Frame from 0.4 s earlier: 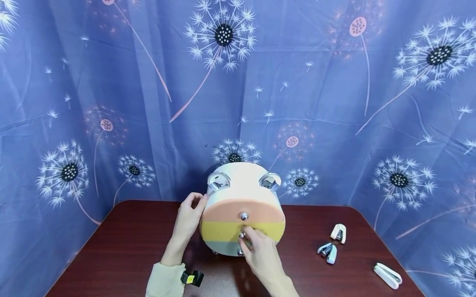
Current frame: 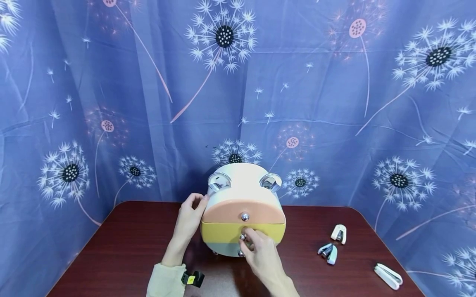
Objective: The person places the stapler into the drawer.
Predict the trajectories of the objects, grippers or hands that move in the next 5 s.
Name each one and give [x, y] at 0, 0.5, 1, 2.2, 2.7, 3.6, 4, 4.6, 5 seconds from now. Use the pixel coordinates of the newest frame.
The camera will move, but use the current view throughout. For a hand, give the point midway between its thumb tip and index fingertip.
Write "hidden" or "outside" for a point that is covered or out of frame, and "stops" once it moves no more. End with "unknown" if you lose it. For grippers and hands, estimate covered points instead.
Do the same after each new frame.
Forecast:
yellow drawer: [241, 232] [243, 237] [244, 247] [246, 258] [251, 260] stops
white stapler: [388, 276] [388, 276] [388, 276] [388, 276] [388, 276] [388, 276] [387, 276] [381, 274] [377, 273]
right hand: [243, 238] [244, 246] [246, 259] [248, 283] [280, 263] [376, 241] [388, 260] unknown

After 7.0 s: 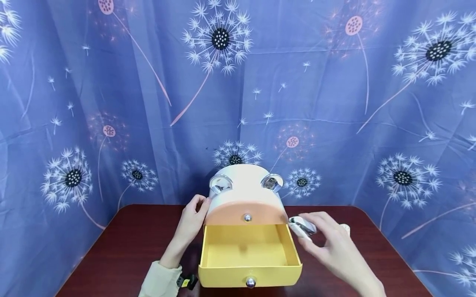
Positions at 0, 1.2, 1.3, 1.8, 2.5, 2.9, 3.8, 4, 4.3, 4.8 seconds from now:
white stapler: [302, 228] [245, 251] [241, 253] [231, 258] [227, 259] [230, 255] stops
right hand: [303, 228] [246, 252] [244, 256] [235, 258] [230, 260] [230, 255] [291, 234] [309, 231] [326, 231] [334, 243]

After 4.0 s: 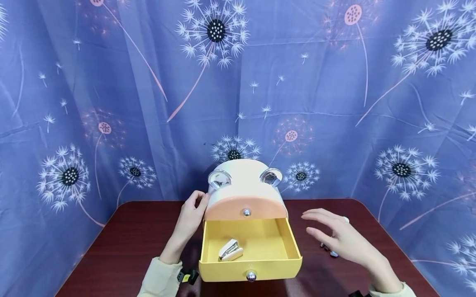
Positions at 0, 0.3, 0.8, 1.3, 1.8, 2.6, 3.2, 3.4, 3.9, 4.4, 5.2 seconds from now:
light blue stapler: [330, 250] [330, 250] [330, 250] [330, 245] [331, 244] [329, 243] [329, 240] [330, 238] [320, 226] [304, 225] [269, 234]
right hand: [308, 225] [325, 225] [333, 236] [334, 243] [333, 246] [332, 245] [331, 243] [330, 240] [321, 228] [306, 228] [270, 237]

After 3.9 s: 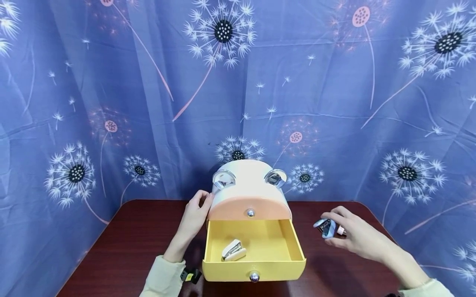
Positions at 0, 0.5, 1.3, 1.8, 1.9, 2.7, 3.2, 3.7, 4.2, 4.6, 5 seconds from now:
light blue stapler: [325, 228] [309, 227] [274, 235] [260, 246] [259, 247] [253, 251] stops
right hand: [326, 230] [310, 230] [274, 238] [263, 249] [261, 251] [254, 254] [251, 246] [284, 231] [335, 215] [349, 216] [350, 220]

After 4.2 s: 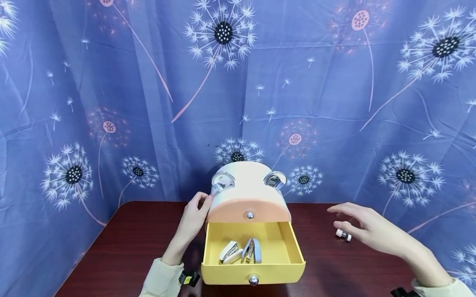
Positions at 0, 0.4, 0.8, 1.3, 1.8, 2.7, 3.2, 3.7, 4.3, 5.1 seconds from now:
pale pink stapler: [344, 233] [344, 233] [344, 233] [343, 229] [341, 232] [343, 234] [344, 230] [342, 220] [329, 216] [296, 223]
right hand: [335, 217] [349, 218] [349, 222] [345, 229] [344, 235] [348, 238] [347, 232] [342, 222] [329, 217] [296, 227]

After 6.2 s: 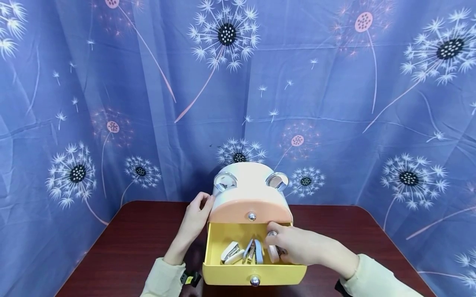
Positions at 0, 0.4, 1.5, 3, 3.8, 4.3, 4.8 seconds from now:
yellow drawer: [254, 265] [254, 265] [254, 265] [254, 264] [251, 251] [251, 239] [249, 233]
pale pink stapler: [274, 249] [272, 250] [270, 251] [267, 242] [267, 242] [267, 242] hidden
right hand: [276, 254] [275, 254] [269, 249] [254, 285] [250, 270] [251, 253] [251, 243]

